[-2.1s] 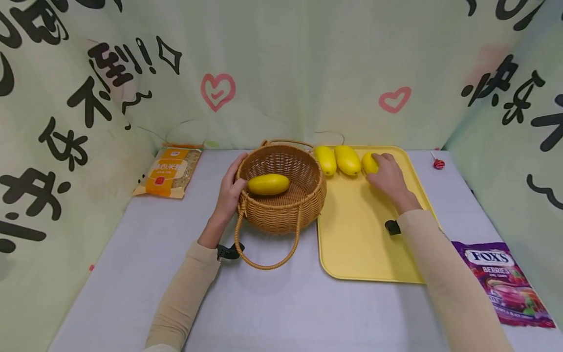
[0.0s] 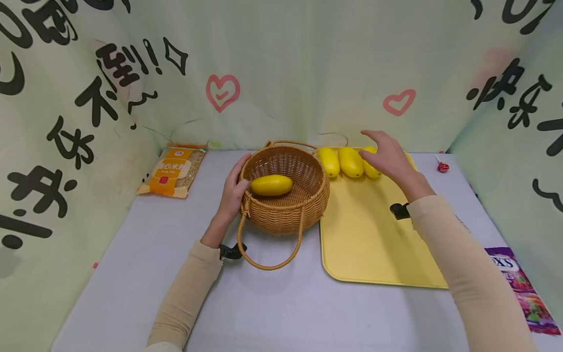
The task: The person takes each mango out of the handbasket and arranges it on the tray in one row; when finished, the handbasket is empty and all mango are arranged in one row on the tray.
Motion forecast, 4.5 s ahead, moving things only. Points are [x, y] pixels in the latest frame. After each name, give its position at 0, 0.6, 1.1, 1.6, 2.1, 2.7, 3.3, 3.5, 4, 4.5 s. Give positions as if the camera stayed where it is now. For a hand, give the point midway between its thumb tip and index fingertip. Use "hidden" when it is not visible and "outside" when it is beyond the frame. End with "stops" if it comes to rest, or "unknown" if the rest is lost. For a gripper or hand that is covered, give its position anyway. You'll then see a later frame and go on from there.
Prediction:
yellow mango: [271, 185] [271, 185] [271, 185] [271, 185] [270, 185] [269, 188] [271, 197] [272, 198] [275, 198] [274, 192]
right hand: [366, 142] [336, 137] [301, 155] [285, 174] [281, 179] [278, 186] [276, 196] [278, 197] [281, 194] [280, 188]

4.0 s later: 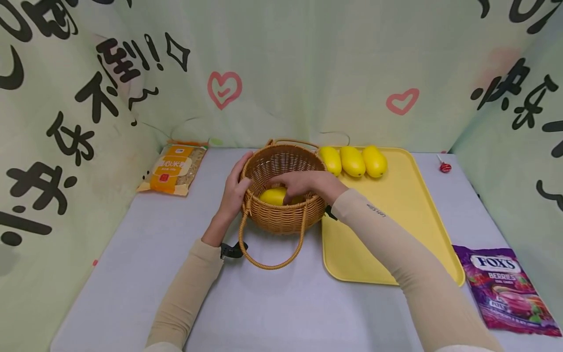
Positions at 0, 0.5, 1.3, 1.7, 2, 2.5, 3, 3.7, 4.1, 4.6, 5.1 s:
yellow mango: [276, 197] [276, 191] [281, 174] [287, 164] [297, 157] [316, 147] [343, 140] [378, 142] [392, 148] [400, 155] [399, 163]
right hand: [282, 193] [282, 187] [289, 173] [296, 164] [305, 157] [325, 147] [352, 140] [384, 142] [400, 146] [406, 153] [406, 161]

